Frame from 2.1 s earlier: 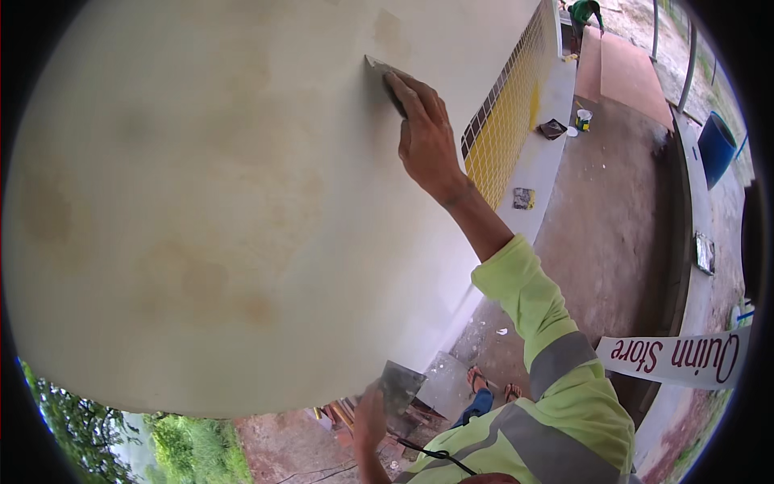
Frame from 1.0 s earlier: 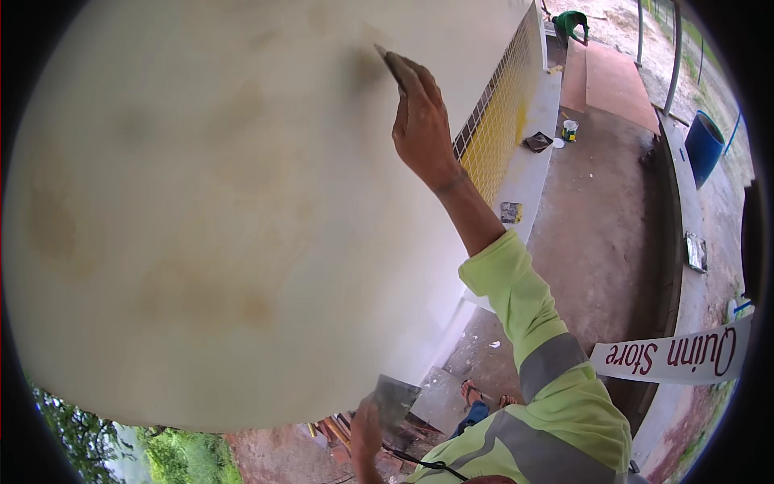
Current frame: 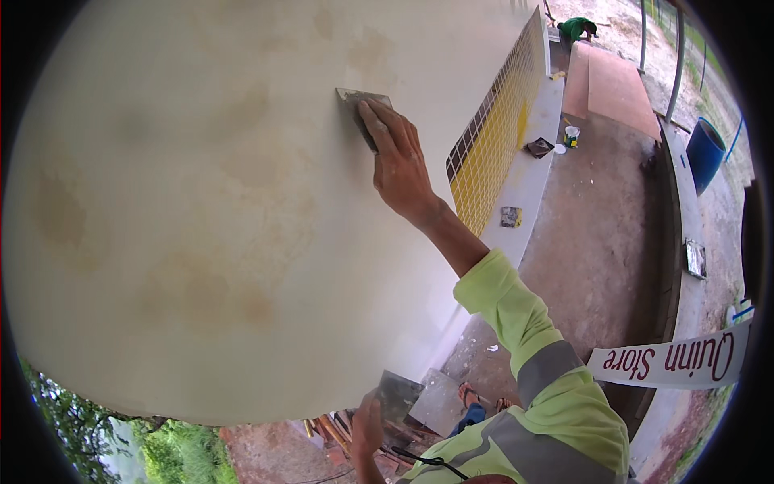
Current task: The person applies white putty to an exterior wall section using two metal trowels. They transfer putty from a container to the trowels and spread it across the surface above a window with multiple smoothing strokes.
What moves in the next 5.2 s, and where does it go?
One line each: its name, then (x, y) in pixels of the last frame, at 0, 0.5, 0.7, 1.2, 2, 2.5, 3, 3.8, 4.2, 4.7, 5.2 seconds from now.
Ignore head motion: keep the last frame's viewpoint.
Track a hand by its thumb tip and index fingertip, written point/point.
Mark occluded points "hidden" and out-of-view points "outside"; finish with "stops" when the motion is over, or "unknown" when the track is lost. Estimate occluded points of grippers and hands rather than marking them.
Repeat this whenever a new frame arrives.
flat metal putty trowel: (363, 111) (384, 128) (414, 48) (392, 126) (387, 120) (375, 87) (389, 32) (473, 286) (463, 379) (508, 336) (517, 389)
flat metal putty trowel: (398, 394) (402, 394) (407, 396) (406, 395) (405, 397) (405, 398) (405, 399) (409, 392) (418, 366) (457, 406) (454, 399)
right hand: (386, 137)/(372, 96) (407, 154)/(384, 116) (433, 66)/(415, 36) (416, 152)/(397, 117) (413, 146)/(395, 110) (405, 114)/(380, 81) (418, 53)/(396, 19) (486, 299)/(479, 274) (494, 391)/(470, 391) (522, 346)/(514, 338) (537, 378)/(531, 364)

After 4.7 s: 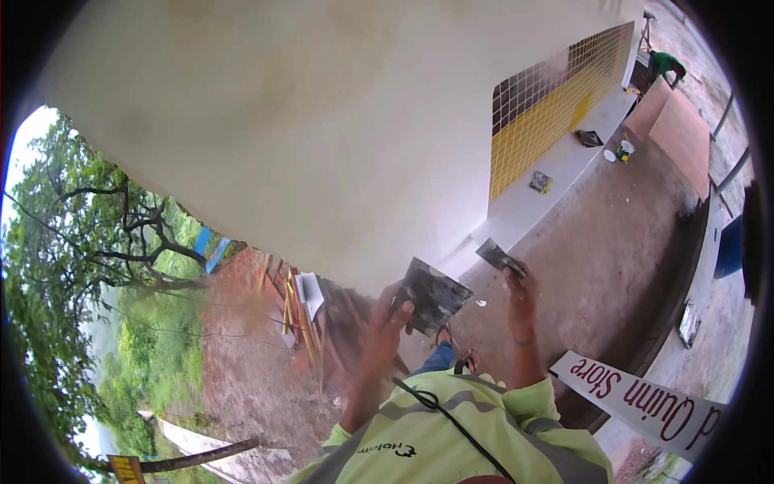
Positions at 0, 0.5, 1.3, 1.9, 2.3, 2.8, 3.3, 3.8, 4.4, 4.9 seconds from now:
flat metal putty trowel: (498, 258) (491, 307) (457, 299) (372, 150) (363, 150) (361, 146) (368, 139) (338, 138) (323, 171) (330, 163)
flat metal putty trowel: (433, 296) (432, 291) (428, 328) (338, 364) (313, 367) (317, 362) (322, 363) (321, 360) (324, 360) (327, 360)
left hand: (412, 302)/(408, 277) (406, 299)/(407, 278) (411, 337)/(413, 317) (318, 367)/(318, 354) (293, 370)/(296, 359) (295, 363)/(300, 352) (300, 359)/(305, 349) (298, 361)/(300, 349) (301, 359)/(303, 347) (305, 358)/(309, 345)
right hand: (509, 273)/(503, 262) (513, 303)/(511, 289) (476, 293)/(470, 282) (376, 168)/(376, 148) (365, 172)/(370, 142) (365, 173)/(368, 137) (367, 165)/(373, 134) (337, 164)/(340, 131) (333, 198)/(331, 161) (337, 188)/(339, 152)

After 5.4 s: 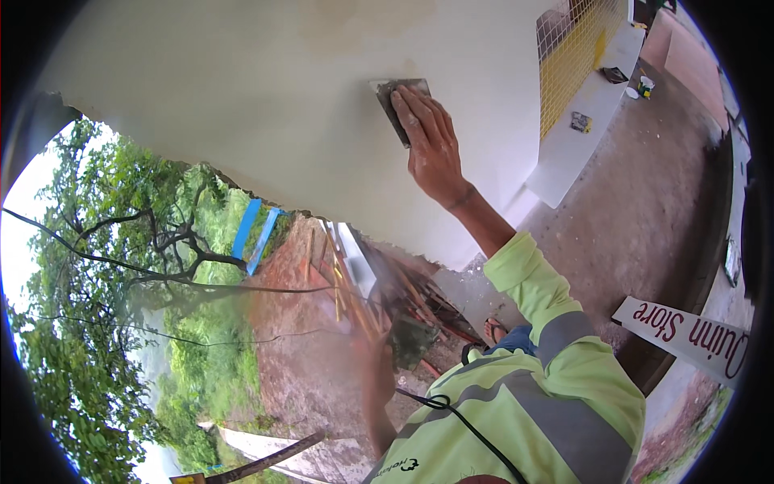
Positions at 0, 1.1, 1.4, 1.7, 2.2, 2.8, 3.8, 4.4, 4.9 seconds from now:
flat metal putty trowel: (399, 104) (447, 261) (465, 215) (515, 218) (450, 226) (397, 92) (402, 115) (419, 88) (461, 195)
flat metal putty trowel: (411, 342) (416, 275) (444, 269) (425, 254) (418, 283) (407, 326) (408, 332) (410, 329) (444, 320)
left hand: (387, 347)/(387, 332) (401, 286)/(395, 266) (419, 279)/(411, 261) (404, 269)/(394, 248) (397, 296)/(394, 279) (381, 331)/(377, 318) (382, 335)/(379, 323) (383, 333)/(382, 321) (426, 325)/(424, 313)
right hand: (413, 127)/(396, 93) (479, 265)/(461, 268) (490, 229)/(471, 230) (533, 222)/(527, 213) (469, 218)/(459, 209) (407, 117)/(400, 82) (412, 135)/(398, 105) (427, 112)/(425, 72) (470, 208)/(465, 185)

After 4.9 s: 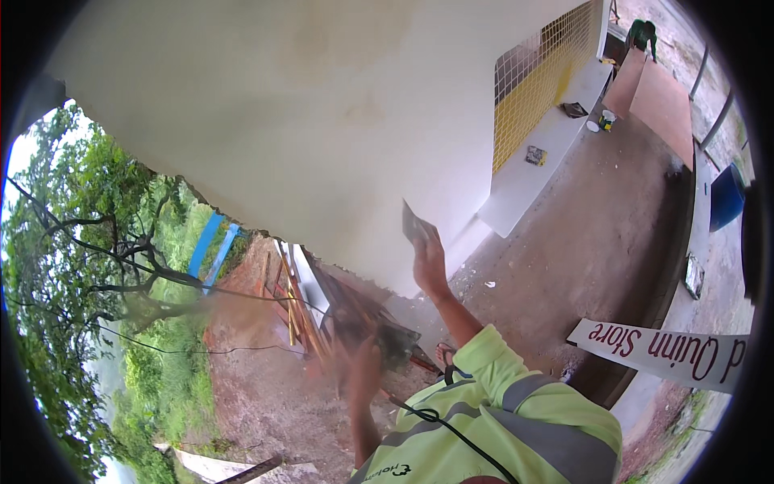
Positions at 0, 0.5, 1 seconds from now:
flat metal putty trowel: (411, 224) (574, 371) (574, 378)
flat metal putty trowel: (393, 342) (480, 325) (545, 321)
left hand: (375, 347)/(373, 336) (470, 335)/(464, 319) (536, 321)/(533, 306)
right hand: (418, 236)/(415, 214) (576, 371)/(579, 371) (575, 380)/(575, 372)

